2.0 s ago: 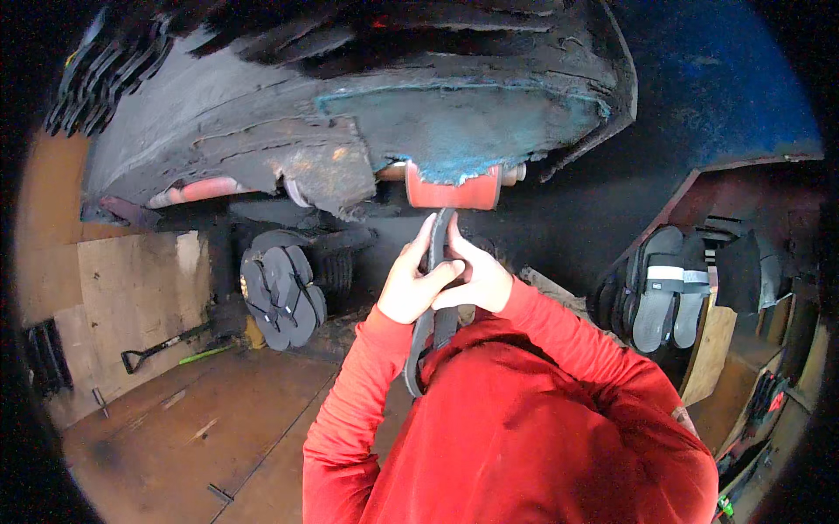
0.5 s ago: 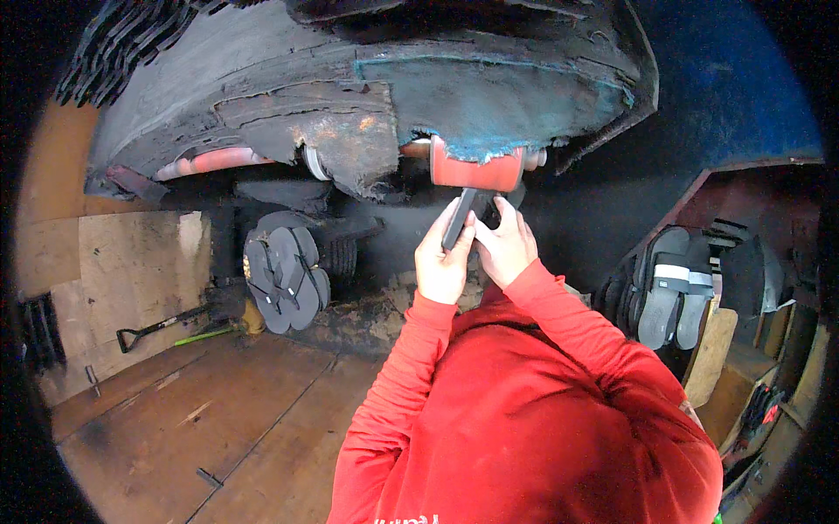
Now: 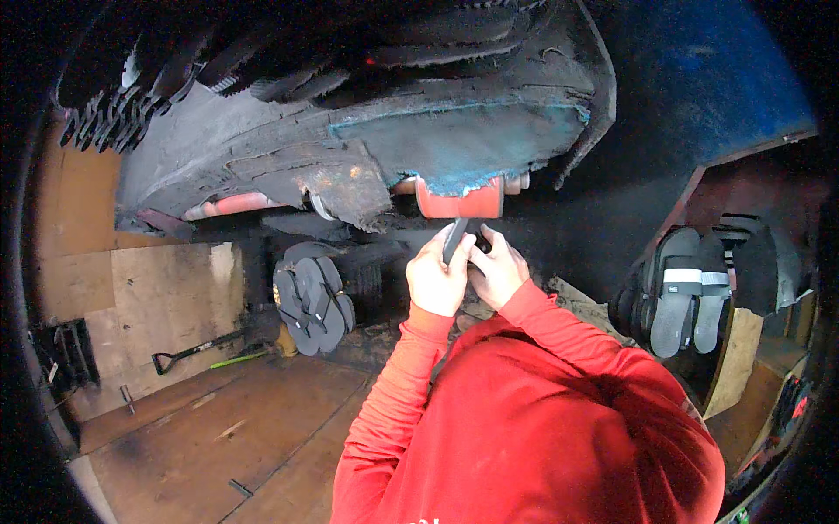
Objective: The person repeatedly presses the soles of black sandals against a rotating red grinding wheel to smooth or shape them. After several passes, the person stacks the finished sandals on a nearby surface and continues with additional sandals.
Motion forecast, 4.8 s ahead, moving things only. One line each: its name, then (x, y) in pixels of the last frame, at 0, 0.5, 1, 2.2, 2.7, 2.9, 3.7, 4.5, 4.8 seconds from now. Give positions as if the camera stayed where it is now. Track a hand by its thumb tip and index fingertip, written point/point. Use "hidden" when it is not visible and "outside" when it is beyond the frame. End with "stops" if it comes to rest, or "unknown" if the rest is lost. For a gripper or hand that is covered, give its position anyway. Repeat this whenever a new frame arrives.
black flip-flop sandal: (464, 237) (448, 261) (464, 239) (461, 290) (457, 312) (454, 293) (463, 254) (475, 238) (464, 247)
left hand: (469, 236)/(454, 223) (439, 292)/(426, 267) (467, 245)/(457, 230) (445, 353)/(435, 318) (428, 392)/(416, 368) (461, 331)/(433, 290) (464, 266)/(445, 232) (475, 229)/(460, 219) (467, 263)/(456, 235)
right hand: (467, 270)/(459, 244) (507, 236)/(503, 235) (479, 224)/(474, 217) (480, 252)/(486, 218) (466, 298)/(490, 225) (460, 293)/(481, 219) (463, 299)/(463, 229) (476, 287)/(470, 227) (483, 279)/(466, 240)

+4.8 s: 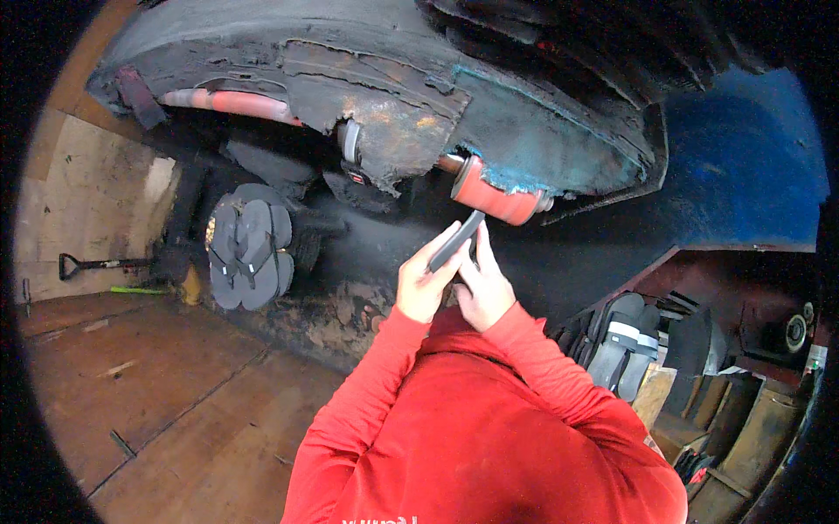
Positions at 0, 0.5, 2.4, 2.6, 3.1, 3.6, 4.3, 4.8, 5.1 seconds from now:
black flip-flop sandal: (456, 244) (340, 379) hidden hidden hidden hidden hidden hidden hidden
black flip-flop sandal: (258, 253) (258, 253) (290, 261) (372, 302) (487, 237) (477, 230) (445, 262) (467, 234) (466, 240)
left hand: (458, 259)/(454, 229) (349, 308)/(351, 279) (271, 285)/(277, 284) (366, 289)/(357, 275) (465, 234)/(452, 218) (465, 230)/(449, 218) (416, 293)/(409, 257) (456, 254)/(446, 218) (448, 271)/(440, 229)
right hand: (457, 280)/(461, 237) (377, 371)/(366, 260) (441, 332)/(443, 299) (381, 323)/(390, 267) (413, 271)/(447, 229) (420, 273)/(445, 228) (458, 244)/(453, 222) (457, 229)/(446, 216) (454, 236)/(443, 219)

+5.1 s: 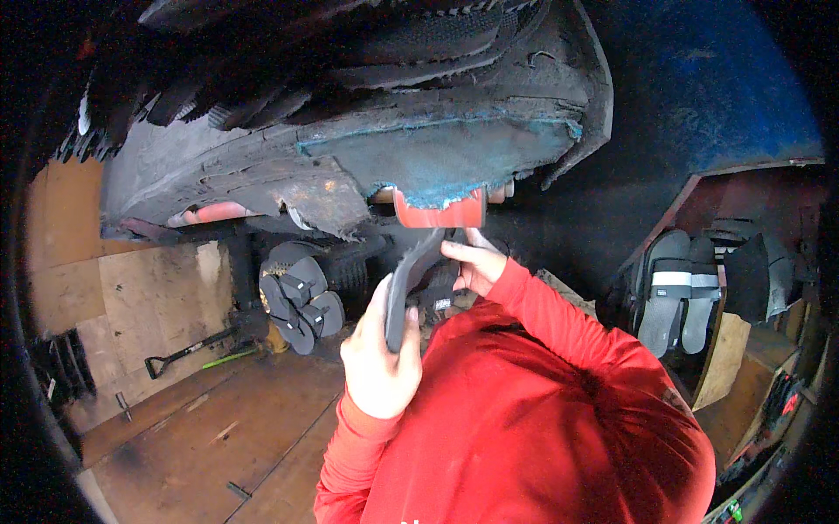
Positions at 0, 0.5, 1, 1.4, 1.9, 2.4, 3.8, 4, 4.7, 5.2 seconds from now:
black flip-flop sandal: (417, 272) (418, 284) (433, 277) (426, 324) (429, 320) (450, 270) (446, 249) (440, 264) (443, 245) (413, 312)
left hand: (411, 306)/(390, 270) (408, 339)/(386, 298) (424, 329)/(406, 286) (404, 400)/(389, 377) (457, 265)/(444, 232) (465, 267)/(444, 226) (450, 261)/(438, 241) (435, 292)/(420, 266) (436, 256)/(430, 236) (402, 366)/(389, 332)
right hand: (444, 244)/(436, 226) (444, 251)/(447, 222) (453, 242)/(442, 223) (445, 311)/(458, 229) (438, 317)/(425, 247) (446, 303)/(455, 229) (451, 272)/(445, 240) (454, 280)/(476, 233) (458, 237)/(452, 229) (441, 277)/(458, 246)

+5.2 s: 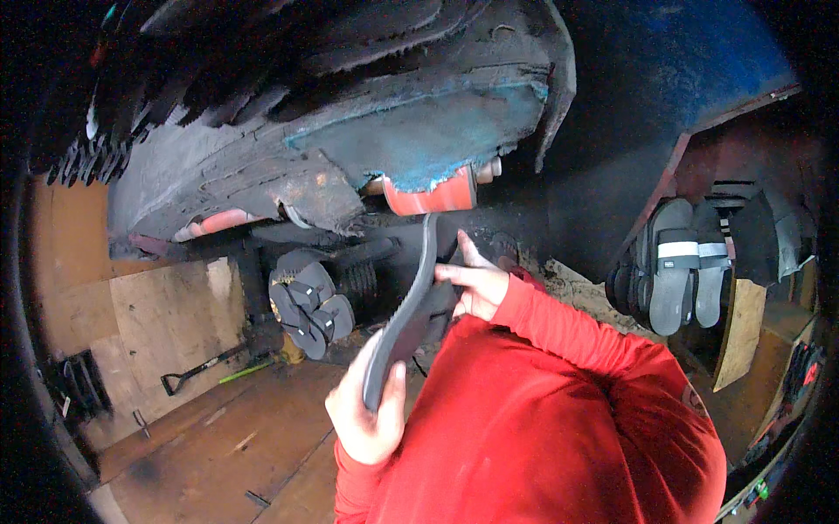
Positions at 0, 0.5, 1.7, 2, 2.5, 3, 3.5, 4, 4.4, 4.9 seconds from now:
black flip-flop sandal: (414, 301) (428, 280) (460, 292) (465, 290) (447, 239) (447, 242) (454, 239) (537, 263) hidden hidden
left hand: (401, 350)/(386, 316) (419, 338)/(401, 307) (468, 272)/(447, 220) (476, 309)/(451, 248) (454, 245)/(431, 221) (455, 235)/(430, 223) (458, 222)/(444, 224) (444, 351)/(387, 291) (341, 356)/(342, 323) (314, 338)/(326, 348)
right hand: (441, 266)/(459, 236) (453, 244)/(449, 225) (461, 235)/(451, 212) (459, 269)/(464, 202) (444, 272)/(438, 232) (445, 288)/(441, 235) (450, 292)/(451, 232) (516, 328)/(545, 358) unknown

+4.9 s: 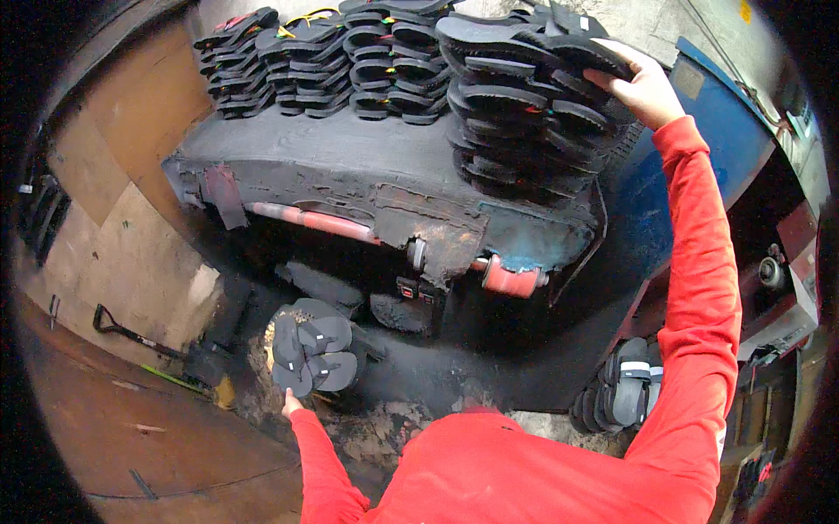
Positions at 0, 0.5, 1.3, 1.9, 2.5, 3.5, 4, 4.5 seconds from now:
black flip-flop sandal: (290, 355) (281, 352) (474, 326) (474, 325) (482, 320) (478, 331) stops
left hand: (288, 384)/(289, 401) (285, 377)/(291, 383) (484, 326)/(475, 314) (485, 325)/(477, 314) (493, 322)/(480, 309) (489, 329)/(484, 304) (492, 329)/(492, 297) (488, 336)/(489, 299)
right hand: (591, 73)/(585, 42) (524, 325)/(523, 311) (457, 359)/(470, 322) (465, 359)/(467, 329) (468, 354)/(469, 332) (485, 324)/(467, 325) (487, 324)/(476, 324) (491, 320)/(481, 317)

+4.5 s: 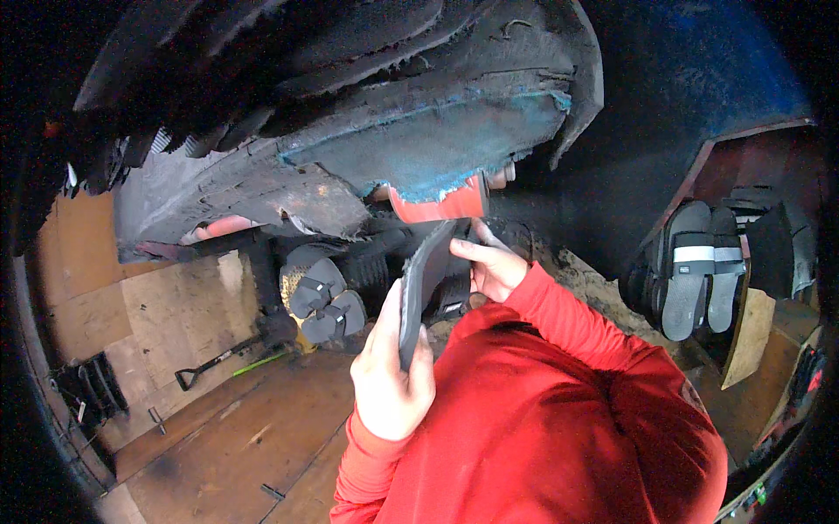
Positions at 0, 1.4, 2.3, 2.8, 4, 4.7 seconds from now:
black flip-flop sandal: (423, 282) (445, 310) (460, 287) (457, 239) (457, 236) (442, 252)
left hand: (415, 337)/(396, 284) (421, 392)/(406, 354) (471, 237)/(470, 209) (460, 240)/(442, 233) (462, 227)/(444, 219) (427, 282)/(416, 260)
right hand: (453, 245)/(454, 219) (460, 275)/(477, 211) (463, 262)/(451, 221) (457, 298)/(458, 237) (465, 273)/(455, 242) (472, 215)/(465, 196)

